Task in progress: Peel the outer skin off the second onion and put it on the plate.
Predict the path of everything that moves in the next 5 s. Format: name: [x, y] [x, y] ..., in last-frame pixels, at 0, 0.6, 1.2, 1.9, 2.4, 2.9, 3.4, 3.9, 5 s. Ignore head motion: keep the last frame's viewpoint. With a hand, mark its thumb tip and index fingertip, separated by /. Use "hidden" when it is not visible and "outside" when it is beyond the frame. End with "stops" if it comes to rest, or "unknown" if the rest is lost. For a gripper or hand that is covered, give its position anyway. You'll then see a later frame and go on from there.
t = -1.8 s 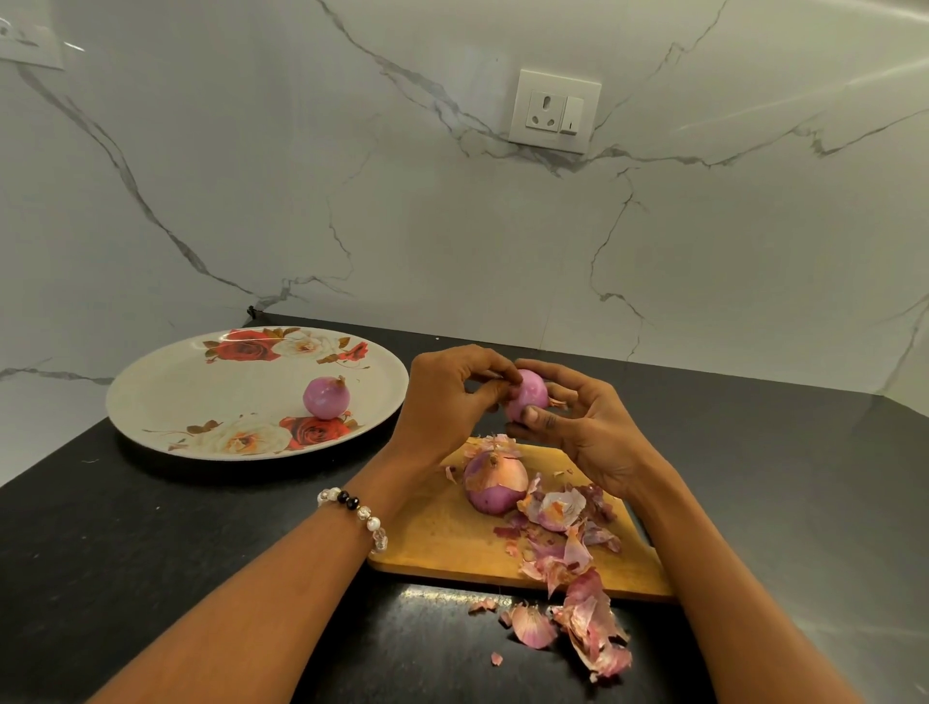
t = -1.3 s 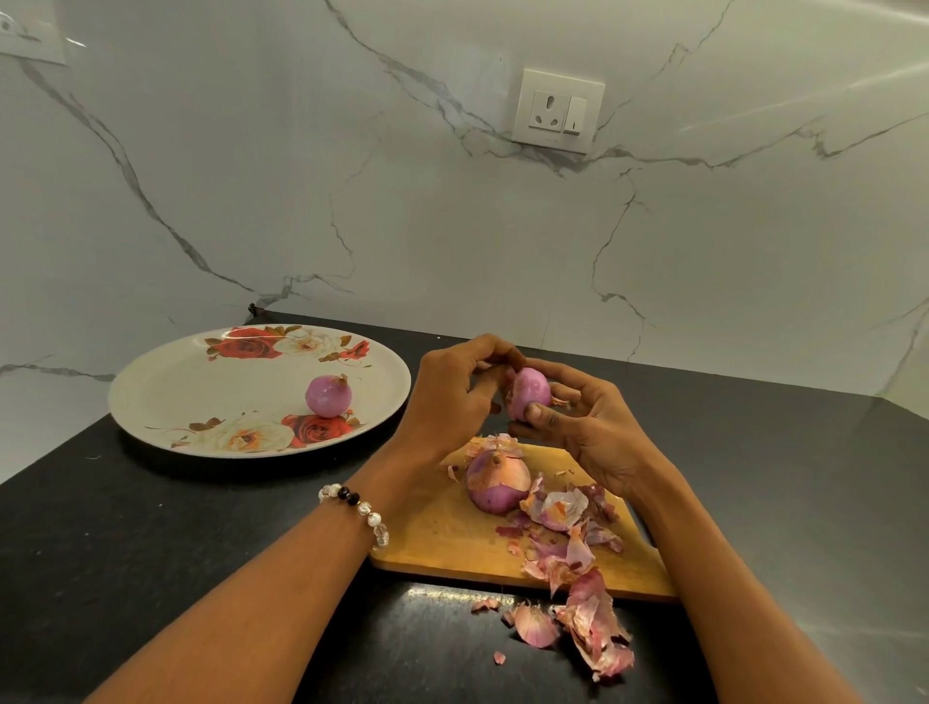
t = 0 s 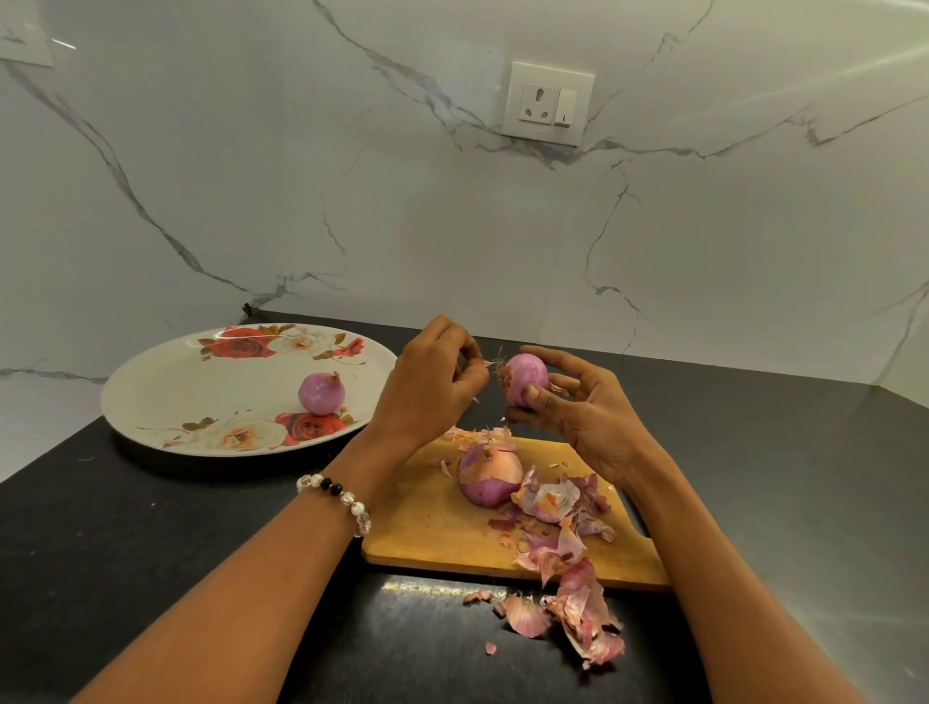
left hand: [477, 356]/[475, 355] [504, 374]/[507, 363] [518, 360]/[498, 339] [502, 380]/[511, 353] [488, 363]/[500, 348] [512, 394]/[510, 364] [492, 355]/[488, 355] [474, 354]/[477, 344] [516, 366]/[515, 341]
right hand: [524, 398]/[518, 357] [529, 394]/[511, 367] [546, 367]/[514, 369] [532, 376]/[505, 389] [531, 377]/[504, 389] [534, 378]/[508, 384] [530, 381]/[505, 378] [526, 399]/[513, 365] [508, 416]/[525, 357]

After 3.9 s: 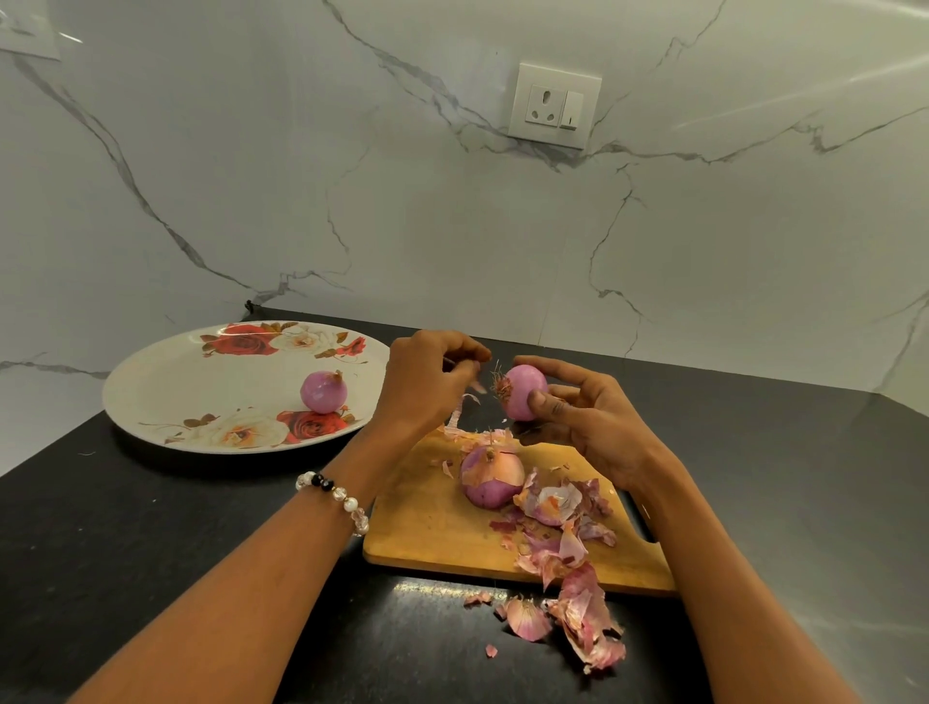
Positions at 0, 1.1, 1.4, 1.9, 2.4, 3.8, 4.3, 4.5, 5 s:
small red onion: [523, 390] [537, 387] [532, 392] [530, 393] [531, 388] [551, 387] [563, 399] [561, 395] [528, 381]
left hand: [477, 355]/[481, 345] [520, 368]/[519, 343] [516, 379]/[513, 360] [514, 375]/[507, 364] [503, 371]/[503, 367] [537, 388]/[523, 380] [537, 412]/[540, 402] [536, 402]/[534, 392] [506, 363]/[503, 358]
right hand: [530, 402]/[516, 367] [511, 418]/[528, 359] [505, 421]/[519, 360] [499, 416]/[523, 355] [524, 390]/[526, 362] [566, 356]/[536, 381] [565, 359]/[547, 390] [568, 350]/[548, 385] [543, 356]/[514, 370]

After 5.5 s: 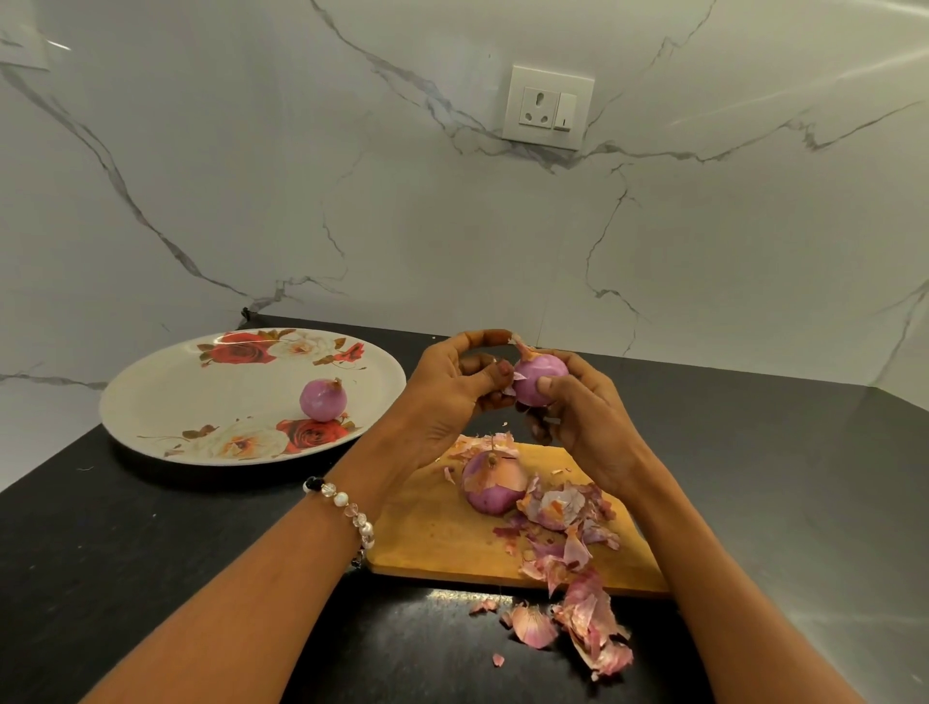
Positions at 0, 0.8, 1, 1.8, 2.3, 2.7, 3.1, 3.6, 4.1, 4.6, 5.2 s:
small red onion: [539, 379] [589, 365] [559, 373] [535, 393] [536, 381] [542, 380] [534, 379] [534, 371] [563, 369] [550, 377] [524, 398]
left hand: [509, 367]/[514, 338] [508, 385]/[520, 368] [520, 370]/[517, 372] [509, 384]/[507, 377] [502, 367]/[505, 369] [525, 375]/[519, 357] [501, 369]/[499, 364] [485, 361]/[493, 363] [488, 358]/[510, 359] [506, 366]/[514, 354] [506, 374]/[507, 356]
right hand: [534, 384]/[524, 364] [602, 357]/[566, 352] [570, 367]/[540, 363] [535, 395]/[513, 372] [537, 387]/[515, 361] [543, 385]/[519, 360] [531, 389]/[518, 354] [537, 387]/[528, 346] [578, 374]/[554, 359] [565, 381]/[535, 358] [536, 408]/[508, 372]

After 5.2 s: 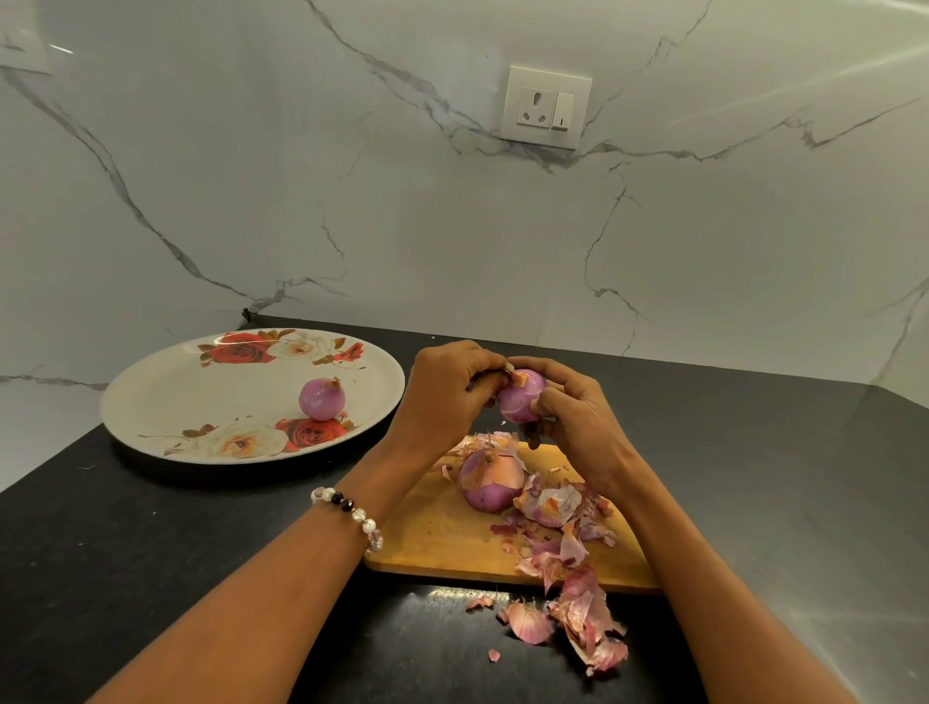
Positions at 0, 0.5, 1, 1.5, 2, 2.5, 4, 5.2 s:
small red onion: [521, 396] [519, 391] [521, 380] [533, 374] [574, 366] [545, 369] [533, 392] [532, 386]
left hand: [504, 372]/[504, 355] [508, 368]/[494, 364] [491, 363]/[494, 360] [476, 358]/[487, 357] [481, 343]/[493, 342] [541, 373]/[529, 353] [516, 399]/[503, 390] [520, 392]/[519, 371]
right hand: [533, 406]/[506, 371] [521, 404]/[505, 366] [519, 398]/[512, 353] [536, 387]/[529, 347] [589, 376]/[565, 348] [564, 363]/[525, 368] [539, 386]/[516, 396] [540, 378]/[513, 387]

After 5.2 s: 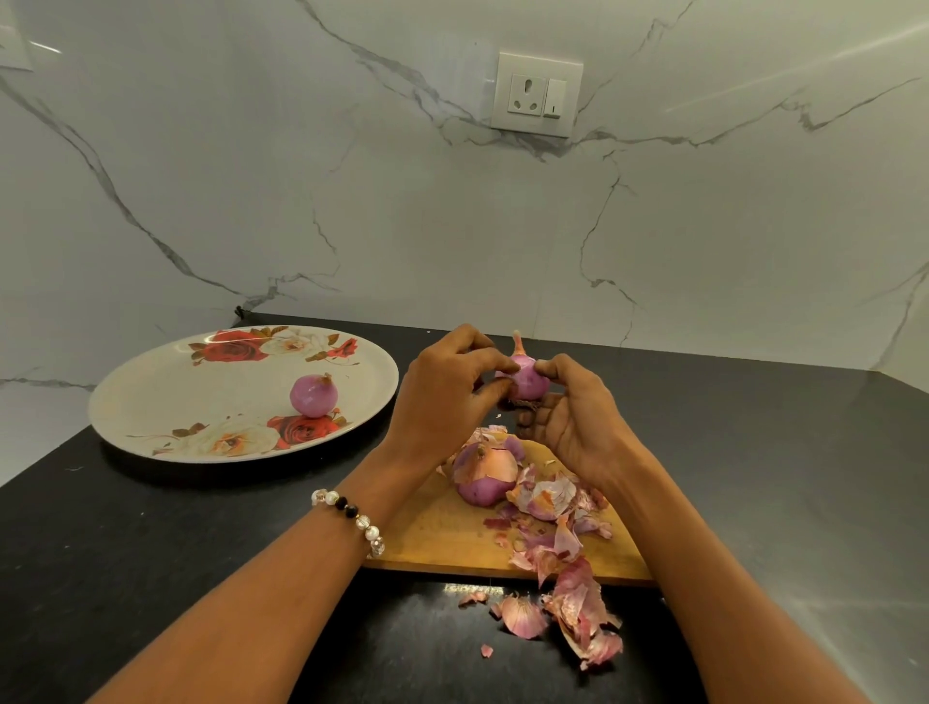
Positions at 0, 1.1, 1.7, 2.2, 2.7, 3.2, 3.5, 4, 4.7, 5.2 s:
small red onion: [525, 377] [556, 365] [526, 371] [550, 369] [534, 371] [521, 373] [519, 376] [517, 387] [535, 373] [532, 369]
left hand: [513, 384]/[512, 363] [507, 372]/[510, 359] [516, 386]/[504, 364] [488, 362]/[486, 360] [498, 374]/[491, 368] [511, 372]/[502, 358] [510, 379]/[502, 368] [510, 385]/[498, 378] [514, 396]/[507, 389] [508, 390]/[511, 375]
right hand: [533, 370]/[506, 380] [576, 355]/[550, 364] [546, 355]/[522, 370] [565, 353]/[547, 366] [550, 358]/[527, 369] [519, 374]/[520, 353] [516, 377]/[520, 356] [515, 386]/[510, 375] [546, 357]/[537, 363] [542, 354]/[531, 361]

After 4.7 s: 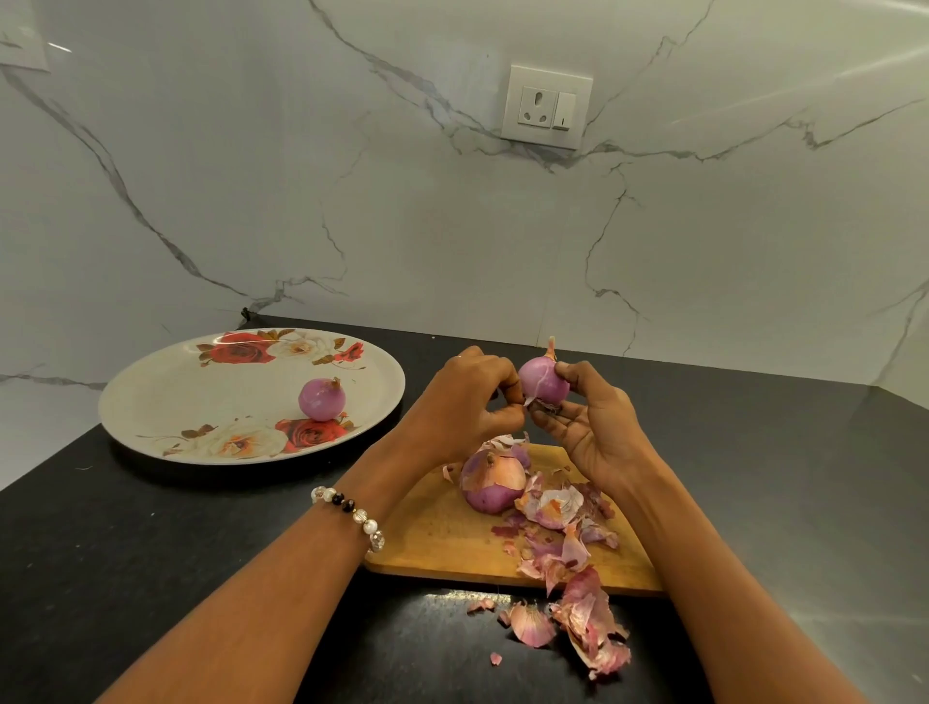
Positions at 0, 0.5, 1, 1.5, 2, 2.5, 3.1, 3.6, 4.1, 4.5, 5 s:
small red onion: [543, 382] [540, 378] [565, 365] [530, 373] [527, 383] [522, 386] [519, 379] [540, 374] [529, 371] [522, 380] [532, 376]
left hand: [522, 405]/[516, 397] [516, 398]/[519, 383] [521, 400]/[520, 396] [523, 369]/[511, 347] [515, 380]/[505, 374] [506, 390]/[496, 378] [502, 369]/[495, 359] [478, 363]/[465, 352] [515, 368]/[504, 379] [498, 382]/[493, 380] [508, 374]/[509, 376]
right hand: [554, 366]/[545, 372] [550, 364]/[539, 369] [575, 355]/[564, 357] [541, 373]/[536, 350] [531, 385]/[530, 361] [524, 382]/[523, 365] [520, 378]/[530, 356] [537, 375]/[553, 357] [521, 400]/[534, 342] [509, 407]/[523, 351] [538, 382]/[526, 357]

